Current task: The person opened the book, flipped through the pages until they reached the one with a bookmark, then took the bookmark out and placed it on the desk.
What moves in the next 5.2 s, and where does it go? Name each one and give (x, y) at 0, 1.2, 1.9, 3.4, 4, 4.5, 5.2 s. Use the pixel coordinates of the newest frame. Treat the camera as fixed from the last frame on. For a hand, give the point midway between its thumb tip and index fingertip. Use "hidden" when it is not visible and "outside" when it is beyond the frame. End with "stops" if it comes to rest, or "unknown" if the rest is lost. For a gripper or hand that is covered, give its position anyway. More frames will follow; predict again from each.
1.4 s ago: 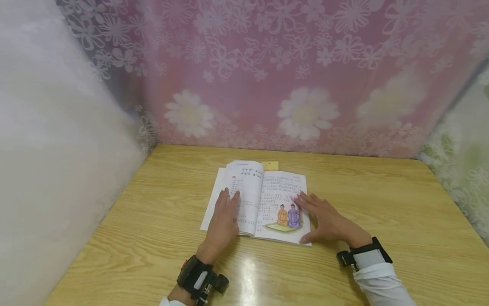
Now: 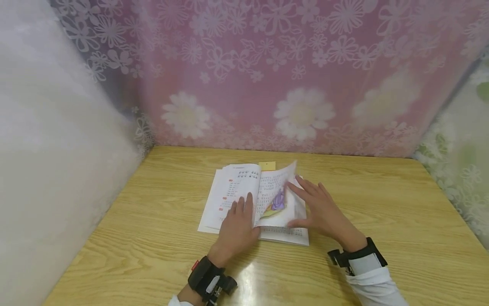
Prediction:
left hand: (256, 209) (235, 203) (256, 213) (235, 202) (246, 206) (254, 216) (267, 217)
right hand: (291, 205) (300, 220) (298, 218) (300, 216) (301, 219) (299, 218) (296, 204)

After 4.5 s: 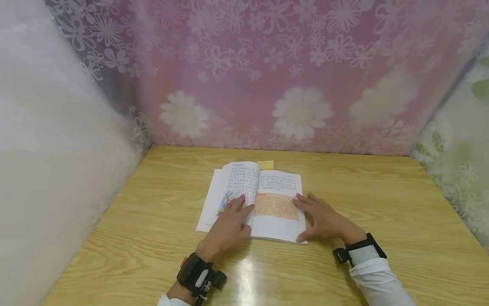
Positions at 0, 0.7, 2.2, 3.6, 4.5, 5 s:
left hand: (253, 215) (265, 216) (240, 208) (248, 204) (239, 202) (250, 213)
right hand: (297, 217) (295, 203) (296, 219) (291, 207) (297, 216) (296, 217)

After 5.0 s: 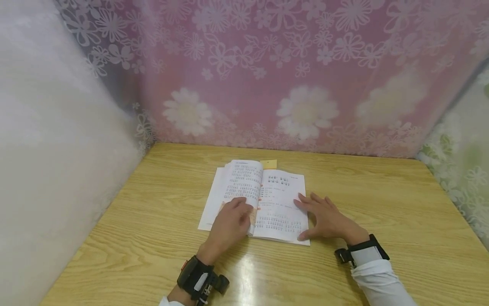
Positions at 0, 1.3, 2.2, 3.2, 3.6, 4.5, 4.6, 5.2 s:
left hand: (252, 213) (264, 216) (234, 199) (253, 211) (269, 217) (236, 199) (236, 200) (247, 204)
right hand: (299, 218) (294, 202) (302, 215) (298, 216) (298, 209) (299, 209) (300, 211) (298, 215)

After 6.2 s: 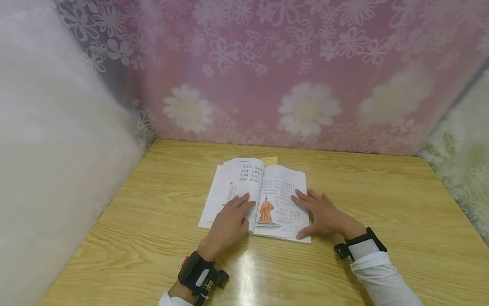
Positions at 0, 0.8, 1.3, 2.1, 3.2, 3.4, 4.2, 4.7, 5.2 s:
left hand: (253, 210) (270, 213) (253, 202) (239, 197) (265, 214) (266, 216) (264, 213) (246, 198) (236, 201)
right hand: (297, 214) (294, 205) (295, 197) (299, 212) (298, 215) (297, 214) (292, 205) (295, 199) (296, 195)

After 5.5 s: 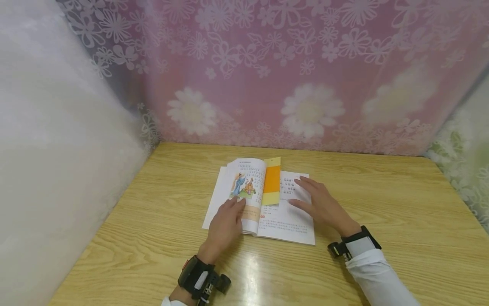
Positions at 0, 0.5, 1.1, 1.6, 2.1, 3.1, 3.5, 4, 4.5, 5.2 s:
yellow and orange bookmark: (272, 181) (272, 181) (271, 181) (301, 173) (336, 182) stops
left hand: (246, 207) (247, 207) (248, 207) (247, 209) (248, 209) (245, 204) (246, 200) (238, 186) (222, 184) (223, 193)
right hand: (296, 191) (285, 185) (281, 190) (313, 183) (347, 191) (335, 192) (330, 193) (333, 192) (334, 194) (329, 197)

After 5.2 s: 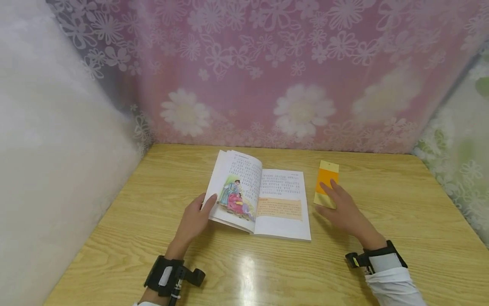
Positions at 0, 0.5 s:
left hand: (218, 193) (232, 185)

